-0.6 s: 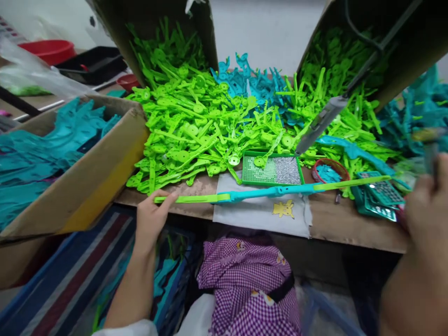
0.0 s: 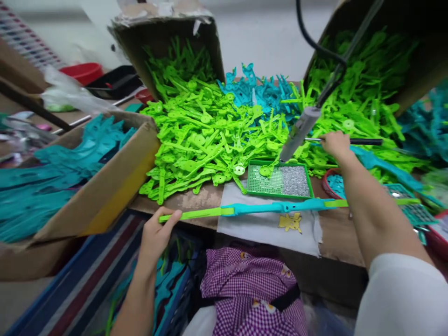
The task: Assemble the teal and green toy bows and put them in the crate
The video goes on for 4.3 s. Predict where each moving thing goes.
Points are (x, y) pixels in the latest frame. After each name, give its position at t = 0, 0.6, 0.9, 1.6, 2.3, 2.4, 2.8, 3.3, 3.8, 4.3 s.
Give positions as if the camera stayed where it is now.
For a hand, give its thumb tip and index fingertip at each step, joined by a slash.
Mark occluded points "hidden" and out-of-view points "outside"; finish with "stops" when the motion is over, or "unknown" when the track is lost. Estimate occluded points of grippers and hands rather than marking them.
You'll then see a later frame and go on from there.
teal and green toy bow: (286, 206) (281, 205) (279, 205) (274, 227) (277, 227) (274, 226) (272, 227) (269, 228) (268, 227) (265, 228)
small hammer with black handle: (344, 141) (322, 150) stops
right hand: (320, 139)/(321, 139) (334, 184)/(332, 171) (291, 210)/(289, 201) (332, 273)/(328, 257) (341, 253)/(331, 239) (339, 252)/(330, 237) (339, 254)/(330, 236) (336, 252)/(327, 234) (330, 254)/(318, 242) (361, 271)/(341, 277)

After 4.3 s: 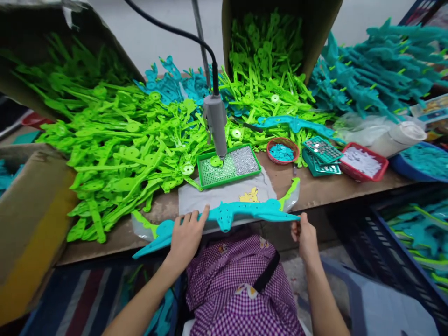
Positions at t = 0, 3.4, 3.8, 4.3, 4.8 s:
right hand: (303, 215)/(294, 227) (179, 287)/(178, 283) (176, 278)/(175, 276) (196, 268)/(191, 264) (177, 265)/(174, 263)

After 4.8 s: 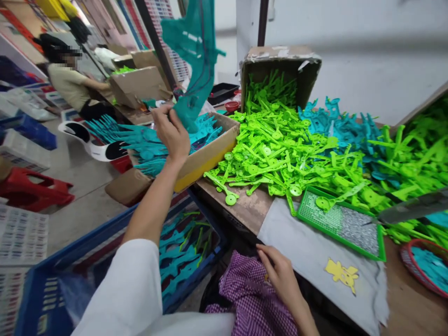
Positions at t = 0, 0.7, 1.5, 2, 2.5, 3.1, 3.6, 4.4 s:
teal bow half shell: (196, 51) (322, 210) (350, 209) (366, 209) (363, 209) (365, 214) (362, 211) (361, 215)
thin wire with LED lights: hidden (327, 222) (280, 217) stops
left hand: (175, 112)/(173, 111) (315, 287)/(306, 246) unknown
right hand: (261, 255)/(255, 248) (328, 240)/(327, 228) (295, 253)/(295, 235) outside outside (364, 242)/(355, 234) (360, 237)/(359, 225) outside

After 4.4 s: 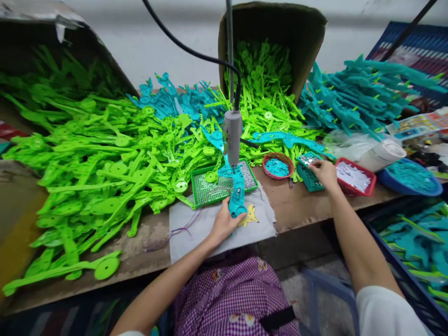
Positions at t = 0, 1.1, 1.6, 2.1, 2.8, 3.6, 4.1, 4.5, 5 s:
teal bow half shell: (232, 174) (230, 173) (228, 173) (226, 192) (221, 225) stops
thin wire with LED lights: (182, 230) (182, 230) (182, 230) (171, 237) outside (201, 263) (228, 248) (233, 245) (237, 246)
left hand: (244, 214)/(231, 198) (243, 215)/(233, 199) (244, 218)/(233, 196) (212, 226)/(211, 215) (170, 292)/(174, 298) (207, 261)/(209, 263) (235, 245)/(235, 239) (235, 244)/(233, 243) (239, 247)/(237, 242)
right hand: (307, 166)/(310, 168) (242, 203)/(238, 192) (241, 186)/(241, 176) unknown

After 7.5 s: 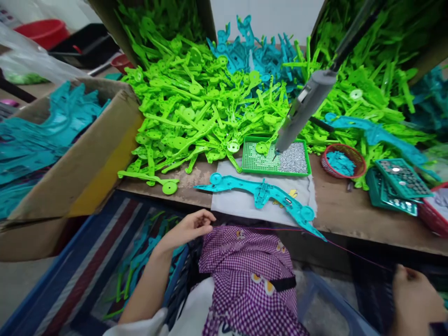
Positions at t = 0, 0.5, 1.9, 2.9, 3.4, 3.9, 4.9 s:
thin wire with LED lights: (301, 231) (238, 222) (273, 210) (263, 207) (264, 204) (266, 202) (263, 200)
left hand: (214, 228)/(215, 222) (242, 219)/(239, 219) (253, 195)/(251, 189) (258, 196)/(262, 197) (258, 196)/(262, 194) (259, 196)/(264, 197) (260, 202)/(263, 196)

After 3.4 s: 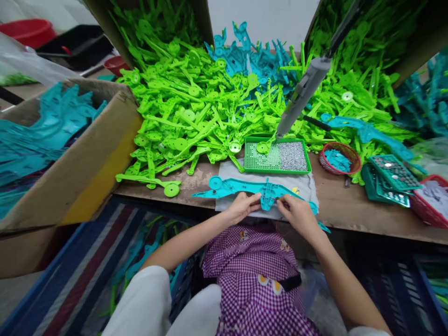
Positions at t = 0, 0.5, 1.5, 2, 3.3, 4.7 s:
thin wire with LED lights: (270, 202) (271, 200) (268, 198) (265, 198) (262, 196) (255, 194)
left hand: (264, 194)/(267, 193) (265, 194)/(268, 195) (267, 200)/(268, 194) (260, 197)/(258, 197) (248, 194)/(248, 194) (212, 185)/(212, 187)
right hand: (278, 203)/(279, 207) (278, 201)/(279, 205) (272, 197)/(272, 199) (270, 197)/(270, 198) (274, 204)/(267, 204) (294, 192)/(297, 195)

